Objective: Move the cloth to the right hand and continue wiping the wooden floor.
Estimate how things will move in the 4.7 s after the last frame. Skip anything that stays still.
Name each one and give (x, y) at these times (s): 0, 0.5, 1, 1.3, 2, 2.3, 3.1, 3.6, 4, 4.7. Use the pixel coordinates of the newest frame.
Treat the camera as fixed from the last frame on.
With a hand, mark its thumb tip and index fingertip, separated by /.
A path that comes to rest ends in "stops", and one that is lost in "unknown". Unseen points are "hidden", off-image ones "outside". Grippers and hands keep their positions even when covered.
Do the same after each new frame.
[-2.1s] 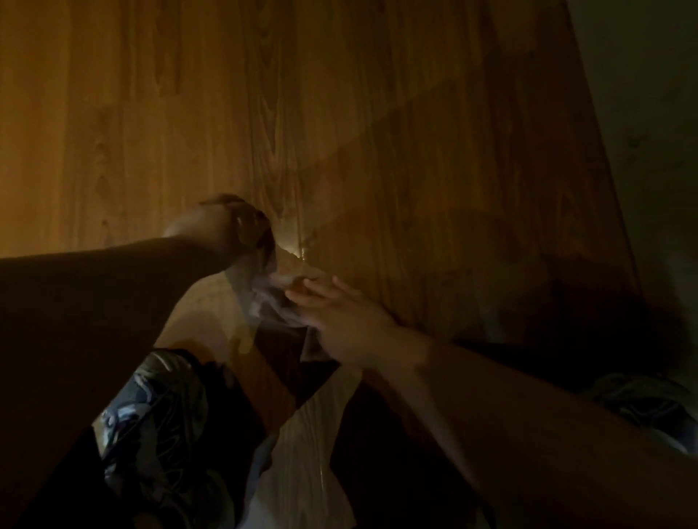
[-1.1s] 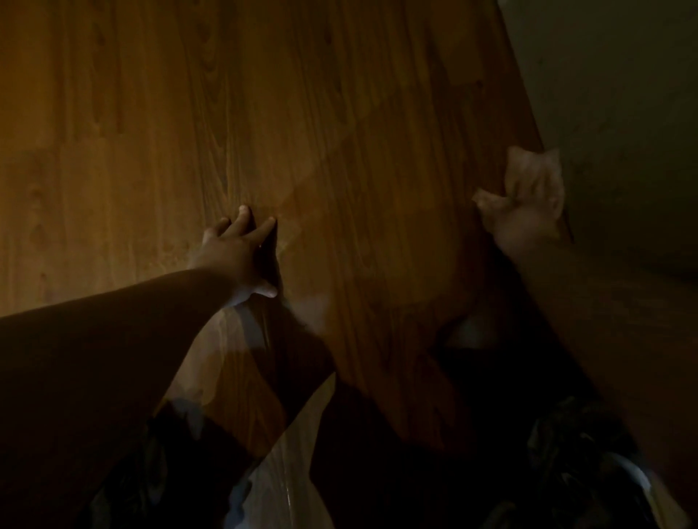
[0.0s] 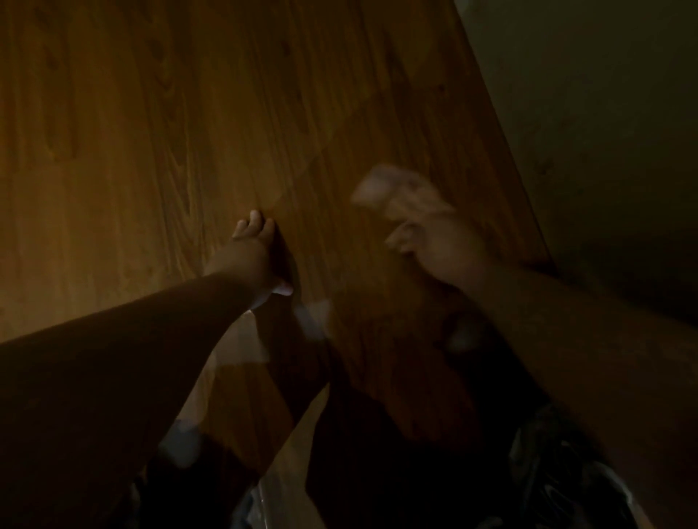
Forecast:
small beige cloth: (395, 196) (367, 204) (416, 267) (357, 307) (392, 297) (532, 280) (542, 286) (528, 235) (489, 143) (202, 334)
left hand: (289, 296)/(268, 218) (288, 290)/(270, 215) (296, 335)/(293, 265) (275, 365)/(273, 287) (272, 361)/(277, 286) (271, 362)/(277, 286) (268, 359)/(270, 298) (262, 298)/(259, 256) (255, 259)/(240, 217) (121, 305)/(113, 271)
right hand: (405, 233)/(393, 210) (370, 266)/(357, 205) (384, 333)/(393, 296) (373, 352)/(358, 308) (408, 348)/(393, 313) (482, 336)/(493, 301) (513, 321)/(545, 278) (507, 272)/(526, 228) (458, 217)/(485, 144) (243, 353)/(197, 339)

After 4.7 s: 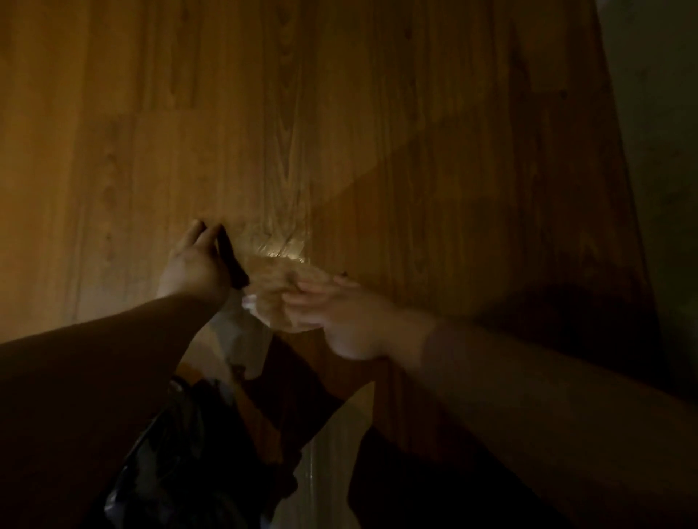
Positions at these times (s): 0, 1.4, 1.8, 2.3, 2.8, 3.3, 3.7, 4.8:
small beige cloth: (286, 294) (281, 339) (260, 343) (221, 325) (188, 298) (198, 276) (260, 276) hidden
left hand: (215, 251)/(211, 219) (262, 294)/(269, 303) (235, 320)/(252, 336) (187, 324)/(202, 315) (179, 304)/(188, 265) (195, 278)/(207, 241) (269, 295)/(288, 263) (182, 204)/(174, 148)
right hand: (319, 320)/(280, 298) (274, 325)/(279, 302) (274, 347)/(279, 295) (285, 324)/(280, 304) (298, 240)/(305, 201) (305, 227)/(324, 188) (341, 204)/(366, 173) unknown

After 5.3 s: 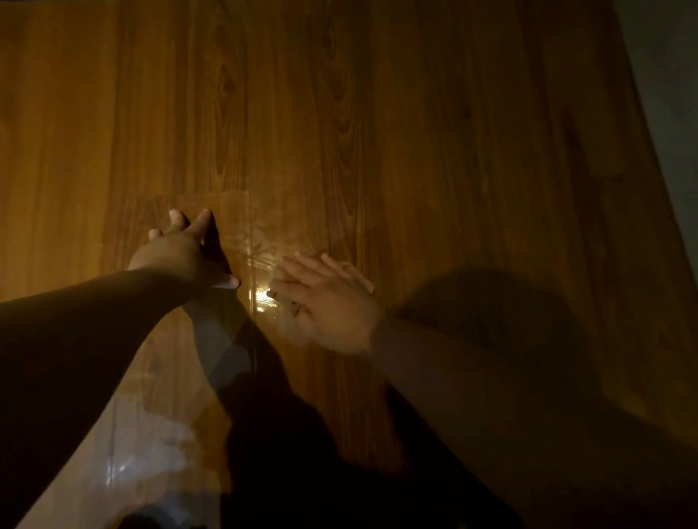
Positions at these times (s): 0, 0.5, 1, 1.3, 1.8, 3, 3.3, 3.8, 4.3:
small beige cloth: (311, 289) (315, 238) (385, 182) (275, 263) (169, 215) (173, 216) (166, 271) (73, 354) (229, 456)
left hand: (234, 285)/(204, 205) (235, 286)/(204, 205) (236, 282)/(206, 202) (251, 243)/(210, 201) (184, 223)/(175, 191) (186, 217)/(185, 189) (184, 278)/(167, 246) (98, 359)/(71, 329) (213, 484)/(243, 429)
right hand: (295, 304)/(270, 272) (289, 248)/(272, 221) (366, 190)/(374, 159) (312, 214)/(306, 183) (337, 199)/(345, 168) (338, 201)/(347, 170) (333, 219)/(342, 182) (338, 316)/(338, 272) (323, 387)/(321, 339)

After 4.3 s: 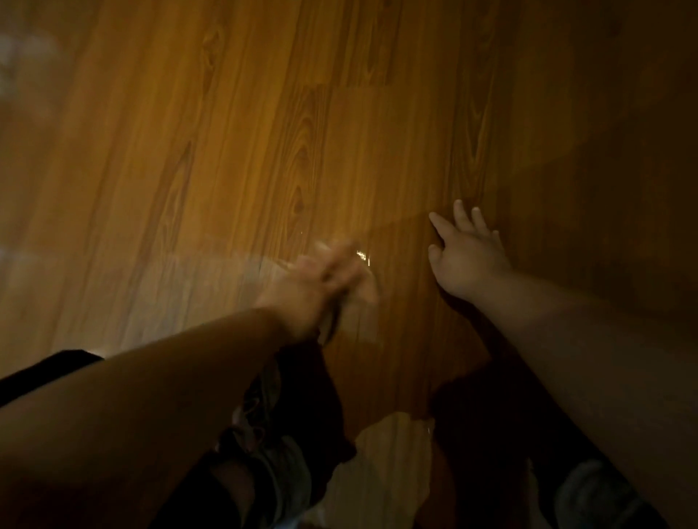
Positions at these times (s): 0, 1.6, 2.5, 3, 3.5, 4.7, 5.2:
small beige cloth: (344, 281) (280, 348) (354, 421) (246, 386) (154, 355) (155, 249) (159, 208)
left hand: (327, 301)/(359, 261) (324, 396)/(319, 355) (347, 437)/(358, 391) unknown
right hand: (432, 240)/(434, 206) (400, 337)/(384, 292) (387, 351)/(379, 311) (328, 313)/(317, 276) (287, 305)/(277, 271) (282, 208)/(282, 175) (282, 200)/(291, 167)

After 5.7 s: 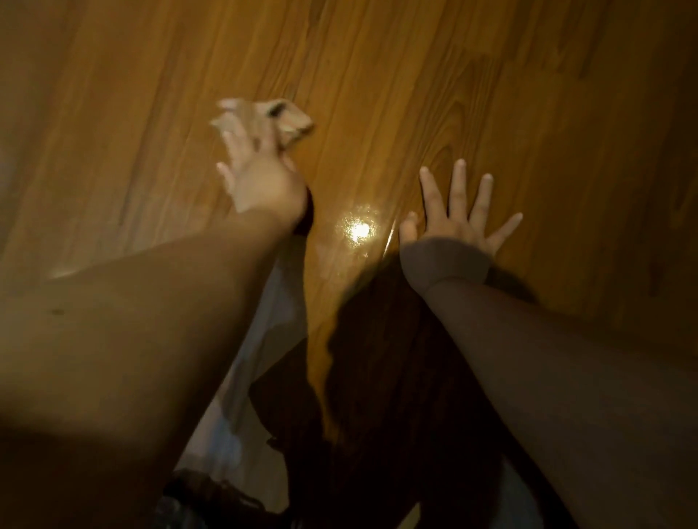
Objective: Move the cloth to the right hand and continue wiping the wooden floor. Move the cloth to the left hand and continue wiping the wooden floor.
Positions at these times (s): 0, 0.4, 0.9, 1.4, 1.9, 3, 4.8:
small beige cloth: (264, 124) (373, 218) (384, 292) (414, 329) (432, 234) (305, 131) (344, 70)
left hand: (281, 158)/(267, 116) (368, 270)/(386, 211) (386, 288)/(337, 236) (400, 326)/(397, 321) (323, 220)/(312, 185) (250, 81)/(250, 27) (246, 82)/(250, 24)
right hand: (411, 220)/(426, 172) (414, 215)/(420, 172) (383, 270)/(363, 273) (416, 281)/(395, 312) (438, 233)/(429, 222) (322, 140)/(315, 150) (354, 80)/(320, 58)

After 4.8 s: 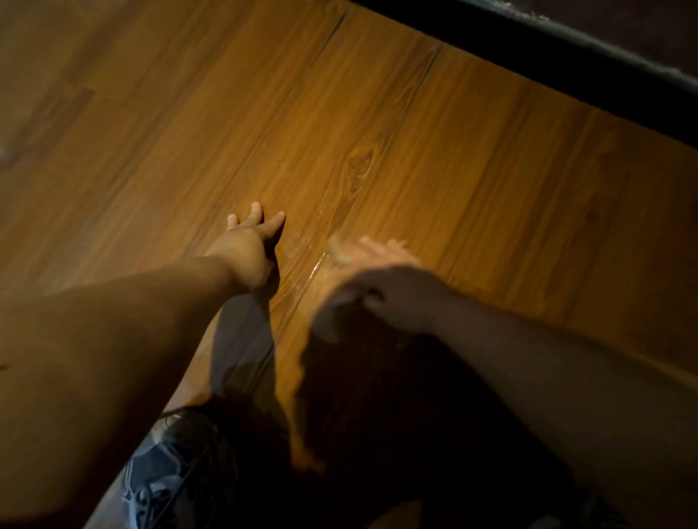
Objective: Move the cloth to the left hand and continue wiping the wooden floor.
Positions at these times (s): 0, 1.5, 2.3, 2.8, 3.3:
small beige cloth: (354, 278) (543, 264) (587, 274) (615, 281) (552, 337)
left hand: (265, 260)/(280, 209) (367, 285)/(369, 233) (381, 234)/(369, 190) (425, 322)/(415, 261) (514, 338)/(510, 274)
right hand: (361, 290)/(335, 262) (533, 288)/(552, 242) unknown

